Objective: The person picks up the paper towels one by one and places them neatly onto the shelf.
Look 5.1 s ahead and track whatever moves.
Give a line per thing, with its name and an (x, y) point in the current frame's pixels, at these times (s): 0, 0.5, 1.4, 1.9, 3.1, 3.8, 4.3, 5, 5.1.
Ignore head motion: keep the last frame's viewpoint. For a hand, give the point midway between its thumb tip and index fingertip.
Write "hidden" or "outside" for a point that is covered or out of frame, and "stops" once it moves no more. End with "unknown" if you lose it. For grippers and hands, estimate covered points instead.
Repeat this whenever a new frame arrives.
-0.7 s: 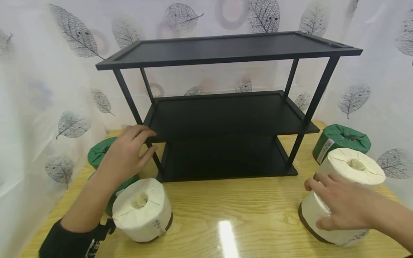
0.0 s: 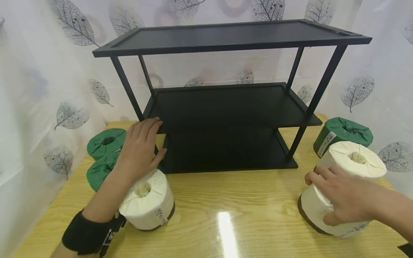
white wrapped paper roll with brown base: (333, 204) (328, 199) (295, 170) (281, 158) (266, 145) (265, 141) stops
right hand: (317, 202) (311, 198) (281, 166) (268, 153) (251, 130) (255, 126) (268, 131) stops

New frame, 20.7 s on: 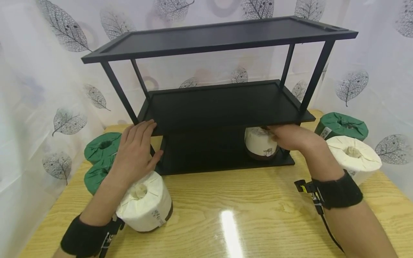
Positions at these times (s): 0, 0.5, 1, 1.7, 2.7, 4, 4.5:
right hand: (263, 128) (263, 129) (262, 129) (261, 130) (259, 128) (259, 137) (262, 139)

